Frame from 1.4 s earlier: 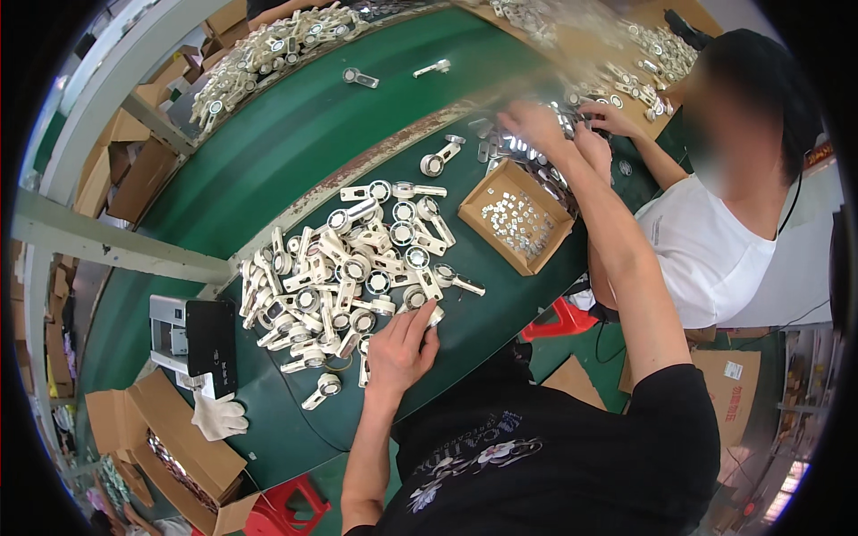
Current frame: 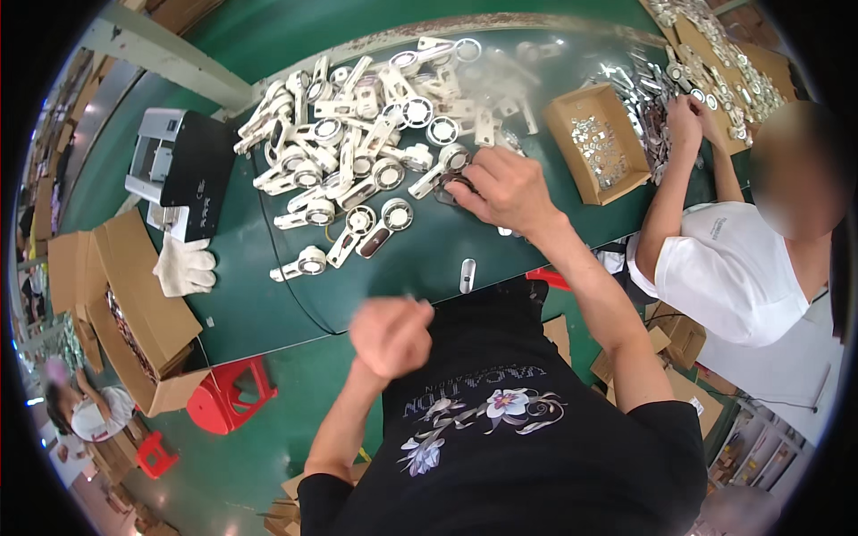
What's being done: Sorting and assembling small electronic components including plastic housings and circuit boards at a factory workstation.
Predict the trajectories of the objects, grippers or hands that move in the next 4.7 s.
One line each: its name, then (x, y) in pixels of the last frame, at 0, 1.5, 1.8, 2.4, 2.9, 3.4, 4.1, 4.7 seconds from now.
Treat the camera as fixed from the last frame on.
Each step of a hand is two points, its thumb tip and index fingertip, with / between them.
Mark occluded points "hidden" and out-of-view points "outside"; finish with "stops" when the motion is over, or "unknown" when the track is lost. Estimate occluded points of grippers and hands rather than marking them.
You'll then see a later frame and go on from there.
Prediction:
handful of silver cover plates: (469, 194) (498, 198) stops
silver oval cover plate: hidden (447, 330) (458, 266) (453, 237) (458, 217) (468, 214) (458, 210) (519, 126)
small metal switch piece: hidden hidden hidden (583, 139) (518, 190) (483, 203) (479, 211) (531, 134)
left hand: (413, 318)/(429, 306) (442, 331)/(445, 321) (448, 271)/(456, 257) (444, 246)/(446, 225) (442, 222)/(454, 205) (446, 214)/(456, 204) (466, 215)/(461, 194) (520, 126)/(515, 121)
right hand: (453, 185)/(479, 182) (569, 165)/(573, 155) (585, 136)/(587, 123) (587, 137)/(588, 131) (524, 196)/(520, 186) (491, 198)/(486, 195) (485, 211)/(484, 205) (537, 137)/(534, 135)

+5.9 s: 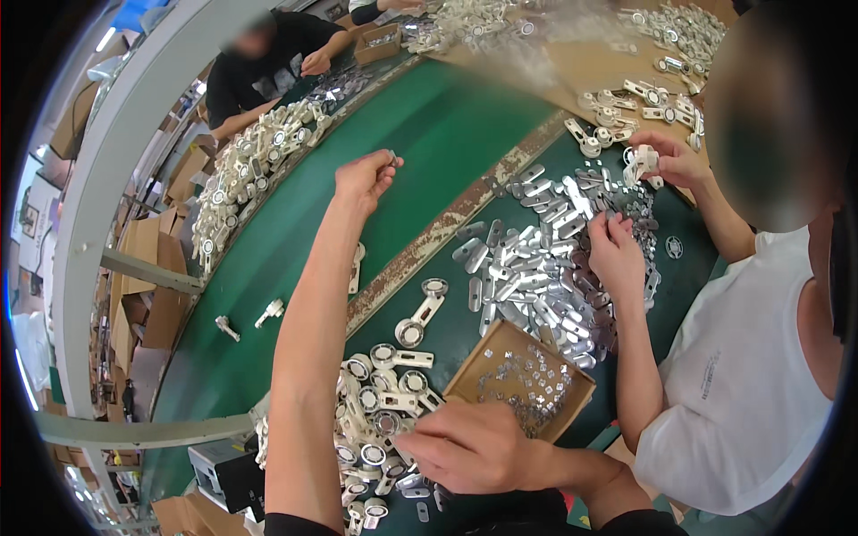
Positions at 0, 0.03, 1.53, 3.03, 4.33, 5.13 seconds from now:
silver oval cover plate: (394, 159) (395, 157) (401, 142) (401, 159) (420, 433) (409, 486)
left hand: (391, 151)/(394, 151) (391, 150)/(393, 149) (399, 136)/(400, 139) (400, 149)/(400, 154) (419, 441)/(401, 439) outside

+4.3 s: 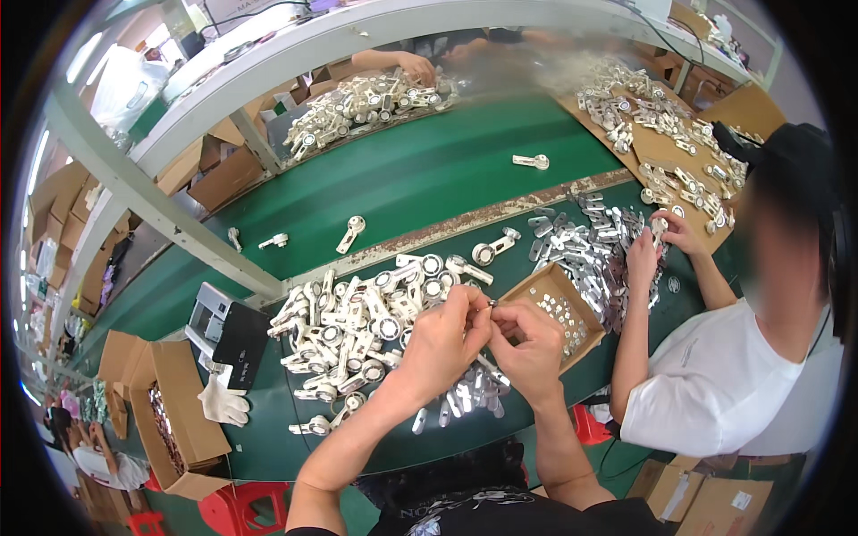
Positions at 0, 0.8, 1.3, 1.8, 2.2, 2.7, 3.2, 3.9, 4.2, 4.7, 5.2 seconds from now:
silver oval cover plate: (489, 304) (444, 367) (448, 364) (468, 353) (442, 387) (441, 377) (448, 372) (453, 383) (449, 382) (419, 403) (410, 403)
left hand: (485, 311)/(475, 303) (345, 455)/(339, 460) (344, 513)/(338, 514) (329, 497)/(330, 509) (401, 435)/(392, 407) (433, 388)/(437, 377) (441, 383)/(445, 373) (449, 389)/(456, 378) (445, 387)/(455, 373) (413, 408)/(426, 408) (403, 411)/(415, 401)
right hand: (486, 318)/(492, 313) (444, 375)/(449, 371) (447, 373)/(451, 368) (462, 367)/(463, 362) (449, 385)/(443, 381) (456, 385)/(452, 374) (459, 385)/(459, 373) (457, 380)/(459, 365) (455, 382)/(453, 366) (445, 375)/(434, 359) (434, 379)/(424, 356)

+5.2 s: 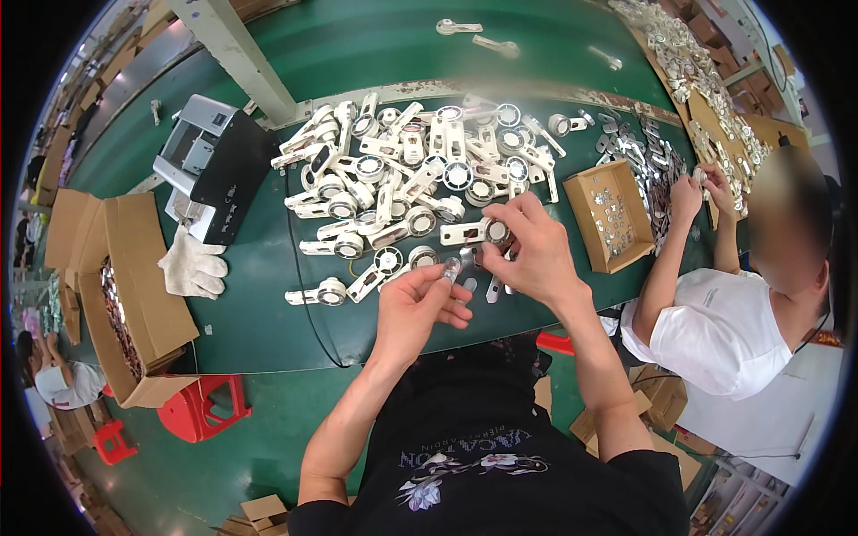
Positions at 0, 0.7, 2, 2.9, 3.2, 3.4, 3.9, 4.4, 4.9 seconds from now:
silver oval cover plate: (452, 271) (447, 260) (462, 273) (479, 278) stops
white plastic fan housing: (476, 232) (491, 263) (519, 280) (490, 272) (489, 272) (489, 272) (493, 267) (504, 283) (499, 281)
left hand: (445, 279)/(456, 269) (463, 270)/(462, 256) (440, 252)/(474, 268) (464, 267)/(488, 277) (466, 267)/(488, 277) (469, 270)/(488, 277) (467, 272)/(485, 265) (474, 285)/(469, 263) (459, 279)/(466, 267)
right hand: (491, 245)/(488, 214) (491, 278)/(499, 244) (531, 272)/(524, 239) (512, 271)/(499, 249) (512, 271)/(497, 250) (511, 270)/(497, 250) (501, 280)/(498, 243) (517, 290)/(513, 278) (518, 284)/(503, 268)

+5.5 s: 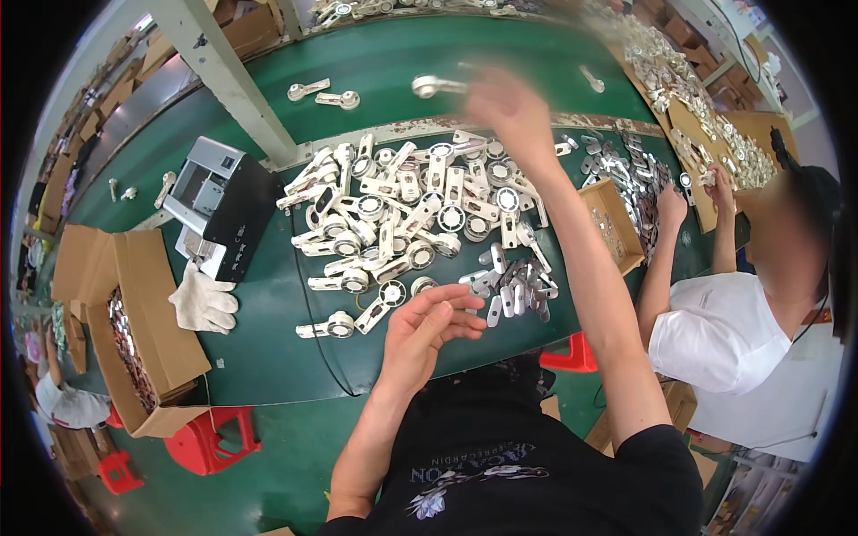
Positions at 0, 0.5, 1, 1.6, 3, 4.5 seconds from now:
silver oval cover plate: (426, 209) (381, 135) (381, 135) (381, 135) (381, 135) hidden
white plastic fan housing: (440, 87) (387, 125) (387, 125) (387, 125) (387, 125) hidden
left hand: (445, 303)/(467, 288) (460, 317)/(458, 300) (467, 328)/(453, 321) (470, 315)/(463, 312) (477, 322)/(467, 307) (114, 423)/(109, 420)
right hand: (470, 100)/(475, 75) (549, 278)/(550, 272) (577, 262)/(581, 257) (587, 235)/(590, 234) (591, 219)/(590, 217) (49, 280)/(44, 278)

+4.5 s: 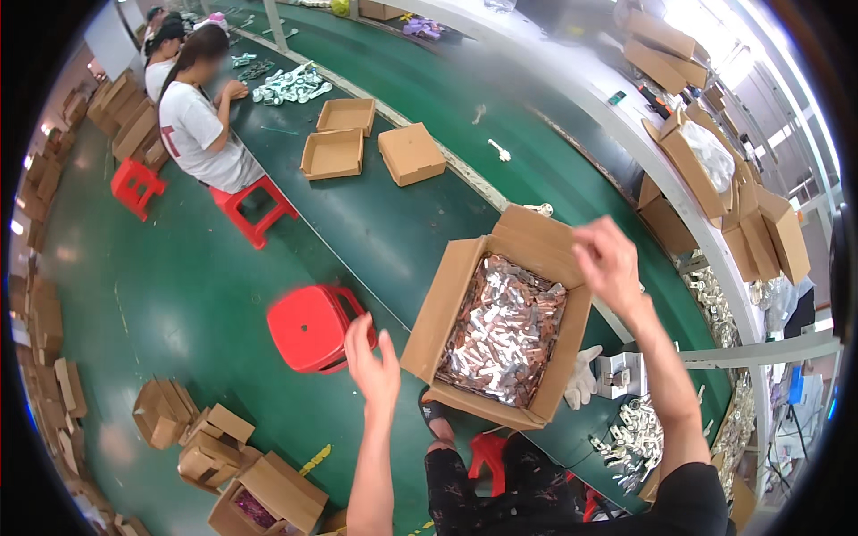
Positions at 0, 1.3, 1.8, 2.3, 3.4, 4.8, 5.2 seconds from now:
large cardboard box of shiny plates: (500, 328) (500, 328) (500, 328) (500, 328) (508, 292) (575, 207) (581, 202)
white plastic fan housing: (500, 150) (564, 217) (599, 249) (605, 252) (619, 251) hidden hidden
left hand: (382, 334)/(368, 318) (370, 240)/(341, 225) (369, 238)/(343, 225) (361, 238)/(333, 225) (362, 237)/(335, 224) (359, 237)/(331, 223) (368, 238)/(340, 225)
right hand: (578, 247)/(577, 234) (547, 227)/(548, 201) (587, 266)/(593, 242) (598, 279)/(599, 253) (566, 361)/(568, 345) (611, 241)/(620, 246) (614, 243)/(614, 247)

